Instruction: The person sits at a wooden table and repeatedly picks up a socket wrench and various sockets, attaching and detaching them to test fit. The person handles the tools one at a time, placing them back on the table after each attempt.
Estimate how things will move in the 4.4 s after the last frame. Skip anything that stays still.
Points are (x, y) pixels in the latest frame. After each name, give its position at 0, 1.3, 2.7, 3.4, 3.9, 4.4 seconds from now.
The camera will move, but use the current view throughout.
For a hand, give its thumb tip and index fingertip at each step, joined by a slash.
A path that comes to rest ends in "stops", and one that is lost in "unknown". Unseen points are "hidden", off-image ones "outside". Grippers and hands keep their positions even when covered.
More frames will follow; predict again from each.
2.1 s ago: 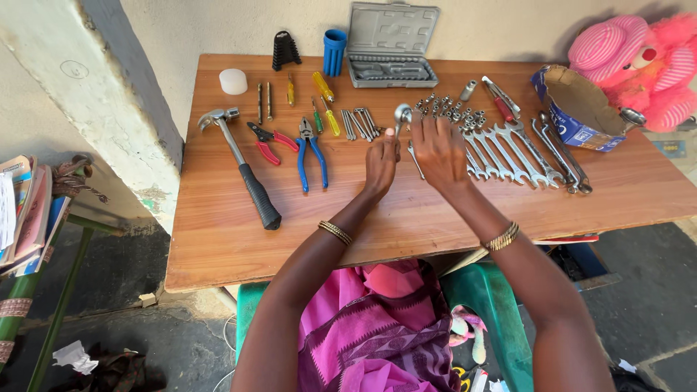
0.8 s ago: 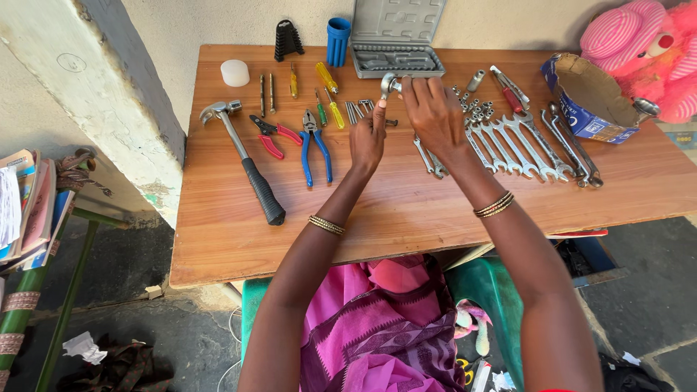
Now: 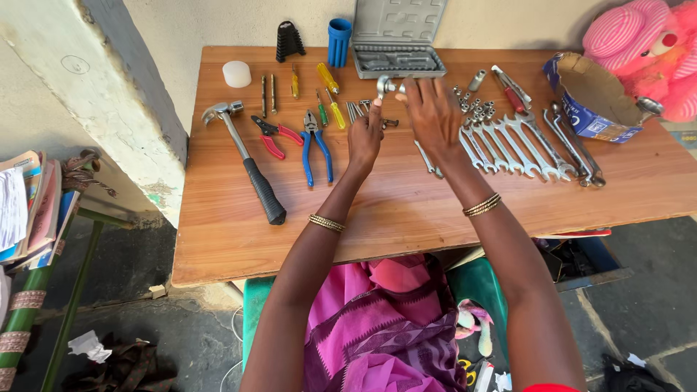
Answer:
chrome ratchet wrench: (382, 89) (362, 71) (375, 79) (397, 94) (409, 101) (406, 102)
slim chrome socket extension: (402, 88) (405, 76) (420, 87) (410, 94) (424, 108) (422, 109)
left hand: (377, 99)/(380, 130) (355, 89)/(360, 121) (370, 93)/(371, 124) (393, 104)/(386, 132) (399, 111)/(394, 116) (400, 112)/(393, 125)
right hand: (398, 96)/(409, 81) (392, 86)/(400, 69) (417, 95)/(424, 81) (416, 99)/(424, 85) (434, 101)/(428, 122) (417, 114)/(428, 105)

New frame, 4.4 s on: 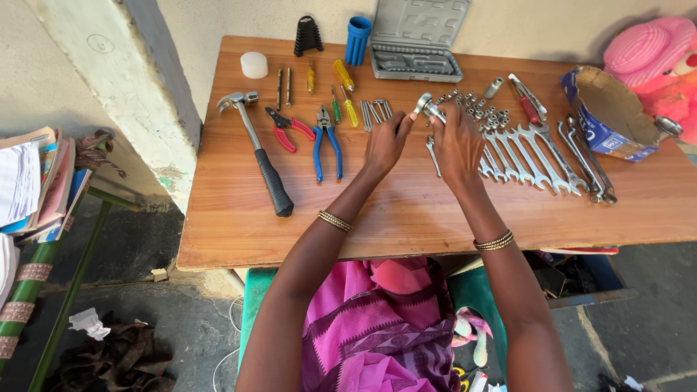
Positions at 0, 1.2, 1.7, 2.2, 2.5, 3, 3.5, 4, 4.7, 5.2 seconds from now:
chrome ratchet wrench: (420, 106) (415, 103) (418, 106) (419, 110) (420, 108) (419, 114) (403, 92) (417, 109) (423, 108) (427, 114)
left hand: (414, 115)/(406, 127) (410, 117)/(401, 123) (414, 117)/(405, 128) (414, 121)/(407, 129) (415, 119)/(408, 129) (416, 122)/(407, 129) (401, 108)/(392, 116) (413, 118)/(402, 128) (420, 120)/(409, 129) (418, 125)/(406, 129)
right hand: (431, 118)/(443, 110) (433, 113)/(439, 105) (440, 114)/(441, 100) (436, 119)/(441, 107) (433, 118)/(439, 104) (431, 120)/(439, 112) (443, 113)/(438, 120) (433, 119)/(441, 109) (435, 119)/(443, 104) (444, 114)/(432, 132)

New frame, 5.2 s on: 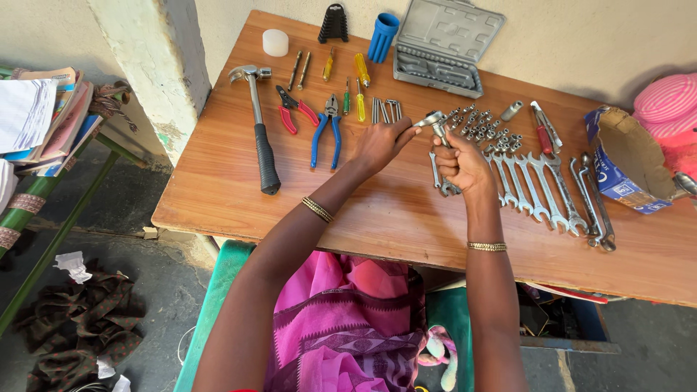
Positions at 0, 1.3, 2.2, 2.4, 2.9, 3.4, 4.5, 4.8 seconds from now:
chrome ratchet wrench: (429, 120) (422, 113) (424, 115) (421, 113) (414, 104) (419, 107) (360, 47) (349, 51)
slim chrome socket extension: (441, 133) (439, 122) (439, 129) (439, 127) (432, 115) (437, 121) (442, 109) (424, 90)
left hand: (417, 129)/(406, 131) (417, 125)/(406, 133) (416, 128)/(406, 130) (413, 122)/(402, 128) (409, 114)/(400, 129) (409, 118)/(400, 128) (357, 64)/(364, 85) (347, 63)/(358, 85)
right hand: (447, 123)/(431, 139) (434, 128)/(444, 118) (447, 123)/(438, 131) (431, 124)/(437, 120) (439, 123)/(445, 118) (447, 122)/(442, 128) (455, 114)/(446, 125) (433, 92)/(445, 103)

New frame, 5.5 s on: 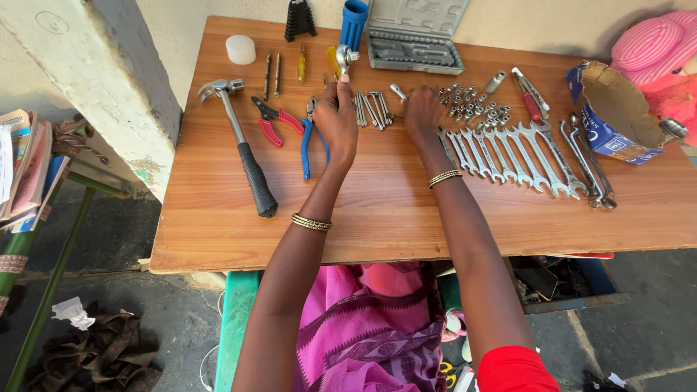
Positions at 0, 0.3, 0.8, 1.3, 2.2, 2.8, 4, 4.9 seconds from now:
chrome ratchet wrench: (344, 61) (346, 61) (348, 63) (372, 65) (390, 69) (428, 108) (416, 100) (416, 102)
large deep chrome socket: (494, 83) (494, 83) (494, 83) (498, 83) (508, 82) (446, 121) (437, 108) (444, 113)
left hand: (343, 76)/(353, 99) (345, 77)/(354, 100) (348, 79)/(356, 102) (368, 82)/(376, 105) (381, 87)/(387, 106) (414, 121)/(411, 117) (409, 121)/(403, 127) (409, 126)/(396, 129)
right hand: (405, 101)/(411, 99) (403, 102)/(411, 101) (412, 94)/(416, 95) (480, 68)/(495, 60) (530, 65)/(518, 65) (438, 139)/(441, 108) (426, 119)/(437, 91) (424, 118)/(430, 92)

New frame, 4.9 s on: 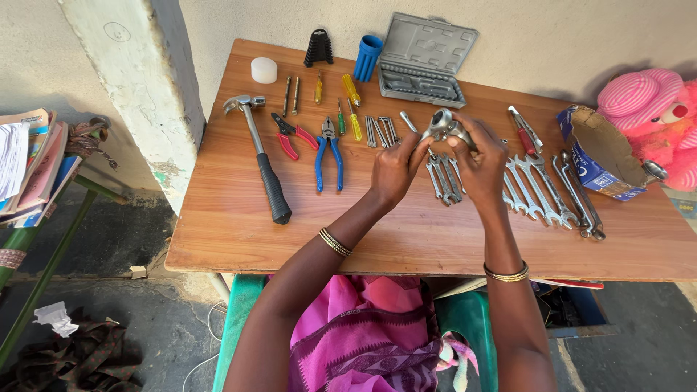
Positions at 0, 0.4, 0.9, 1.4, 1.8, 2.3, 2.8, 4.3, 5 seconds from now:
chrome ratchet wrench: (437, 123) (449, 137) (431, 115) (426, 107) (431, 115) (426, 111) (423, 111) (417, 114) (418, 115)
large deep chrome socket: (462, 134) (469, 151) (460, 127) (452, 120) (455, 133) (452, 124) (452, 124) (443, 125) (447, 127)
left hand: (430, 144)/(417, 146) (436, 153)/(426, 148) (426, 134)/(419, 141) (418, 128)/(411, 139) (422, 130)/(415, 133) (419, 127)/(412, 135) (417, 126)/(412, 137) stops
right hand: (446, 136)/(453, 114) (475, 129)/(458, 139) (453, 138)/(466, 123) (461, 125)/(465, 123) (473, 123)/(457, 140) (461, 124)/(460, 131) (448, 129)/(464, 121) (461, 117)/(447, 129) (443, 140)/(462, 124)

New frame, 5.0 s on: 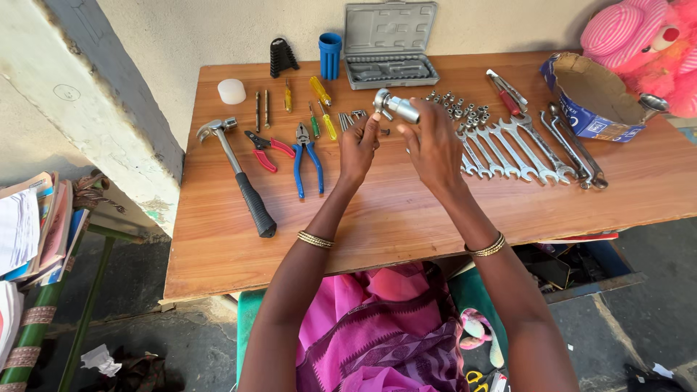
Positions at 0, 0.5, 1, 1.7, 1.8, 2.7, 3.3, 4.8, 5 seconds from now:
chrome ratchet wrench: (380, 102) (381, 103) (380, 111) (404, 111) (405, 111) (402, 113) (392, 108) (375, 102) (384, 106)
large deep chrome socket: (404, 110) (403, 111) (408, 119) (421, 125) (422, 125) (430, 119) (419, 118) (397, 109) (409, 113)
left hand: (377, 116)/(377, 137) (377, 114)/(375, 136) (376, 124)/(370, 133) (396, 124)/(390, 129) (397, 126)/(389, 131) (398, 130)/(389, 138) (386, 124)/(382, 131) (372, 113)/(376, 135) (379, 116)/(378, 136)
right hand: (401, 124)/(419, 103) (416, 109)/(413, 112) (417, 109)/(403, 132) (439, 125)/(418, 122) (439, 123)/(419, 123) (434, 121)/(430, 110) (420, 122)/(431, 124) (397, 131)/(414, 103) (406, 123)/(425, 106)

